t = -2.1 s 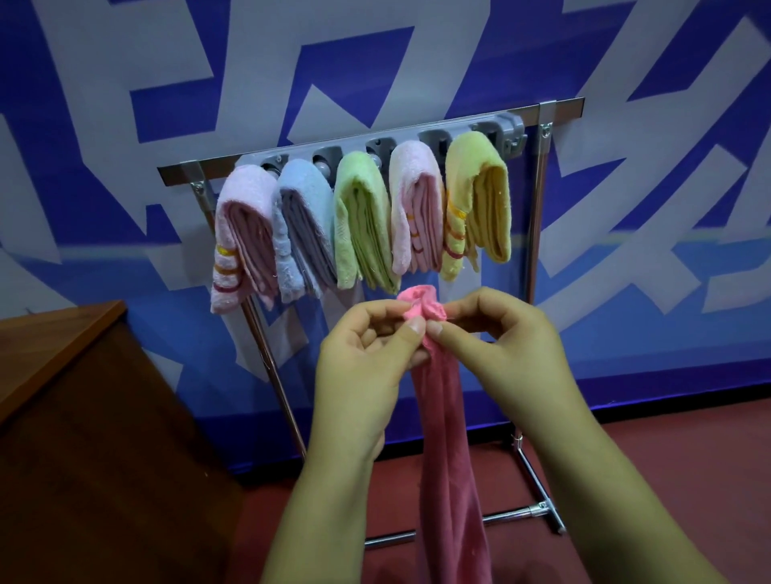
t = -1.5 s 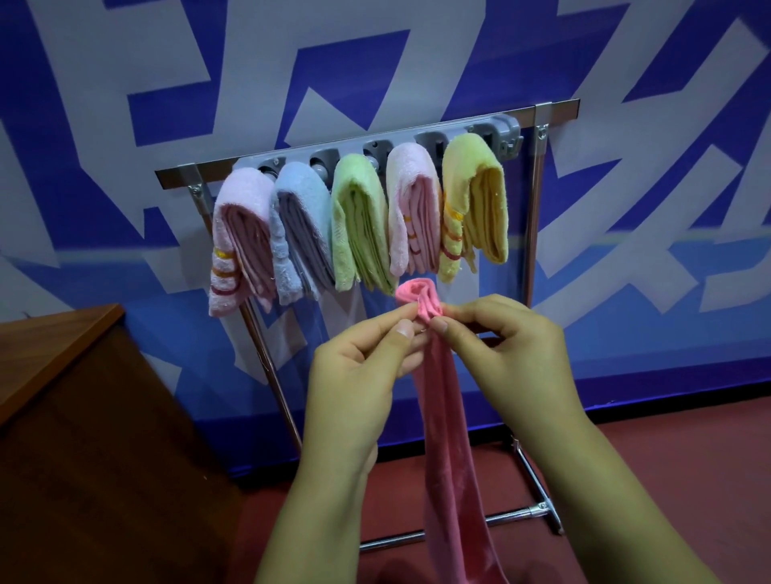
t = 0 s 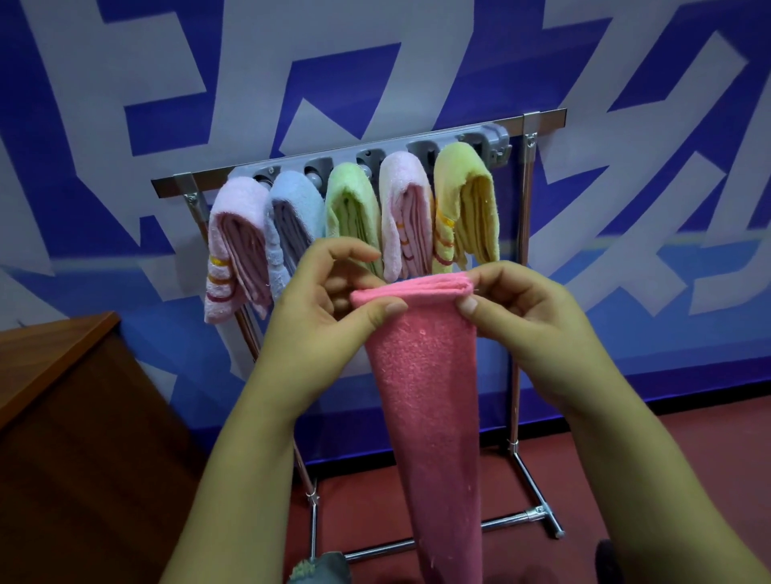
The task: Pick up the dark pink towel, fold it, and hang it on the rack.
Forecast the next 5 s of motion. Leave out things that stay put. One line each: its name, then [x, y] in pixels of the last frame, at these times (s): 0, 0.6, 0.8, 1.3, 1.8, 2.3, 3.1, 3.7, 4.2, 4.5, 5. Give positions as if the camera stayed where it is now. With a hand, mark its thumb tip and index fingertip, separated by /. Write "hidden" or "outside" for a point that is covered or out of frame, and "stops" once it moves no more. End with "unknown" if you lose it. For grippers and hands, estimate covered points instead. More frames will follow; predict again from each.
dark pink towel: [434, 427] [427, 419] [434, 420] [436, 407] [439, 400] [438, 402] [419, 393] [411, 412] [423, 511] [424, 508] [407, 477]
left hand: [405, 308]/[386, 263] [416, 267]/[408, 226] [422, 248]/[411, 208] [410, 239]/[399, 201] [403, 225]/[392, 186] [396, 218]/[377, 185] [358, 213]/[341, 184] [376, 208]/[356, 184] [378, 382]/[377, 392] [380, 420]/[383, 391] [397, 414]/[391, 371]
right hand: [450, 300]/[446, 292] [449, 312]/[430, 293] [440, 413]/[428, 393] [434, 410]/[462, 407] [460, 394]/[461, 391] [483, 407]/[461, 401] [462, 428]/[472, 438] [454, 469]/[416, 475] [453, 434]/[413, 401] [432, 436]/[406, 400] [463, 371]/[432, 340]

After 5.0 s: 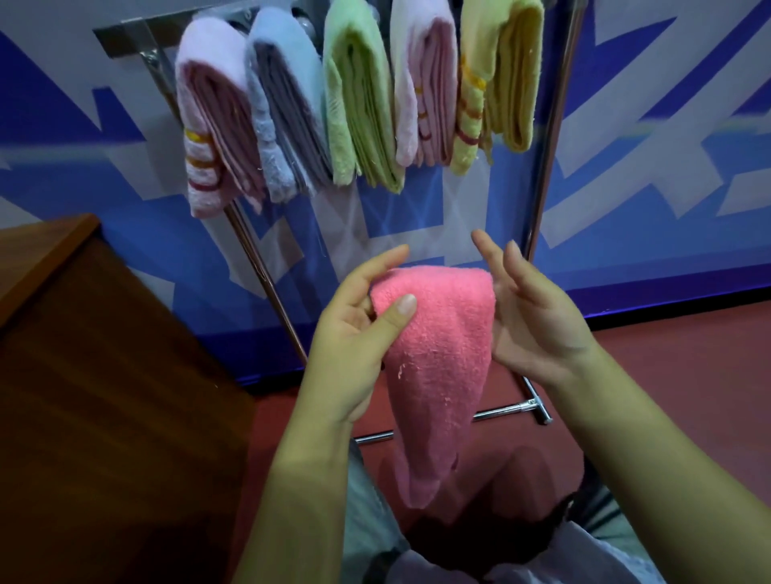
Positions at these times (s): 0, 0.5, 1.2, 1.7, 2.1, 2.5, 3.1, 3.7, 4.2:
dark pink towel: [434, 367] [434, 366] [441, 355] [445, 317] [436, 307] [426, 312] [447, 289] [566, 182] [689, 3]
left hand: [423, 304]/[416, 256] [411, 268]/[388, 211] [437, 234]/[410, 149] [399, 226]/[360, 179] [395, 186]/[360, 157] [406, 174]/[367, 139] [444, 121]/[410, 65] outside outside
right hand: [506, 252]/[459, 227] [446, 285]/[429, 241] [488, 228]/[473, 163] [451, 239]/[443, 199] [454, 251]/[454, 155] [470, 226]/[461, 170] [454, 244]/[444, 172] [578, 36]/[571, 8] outside

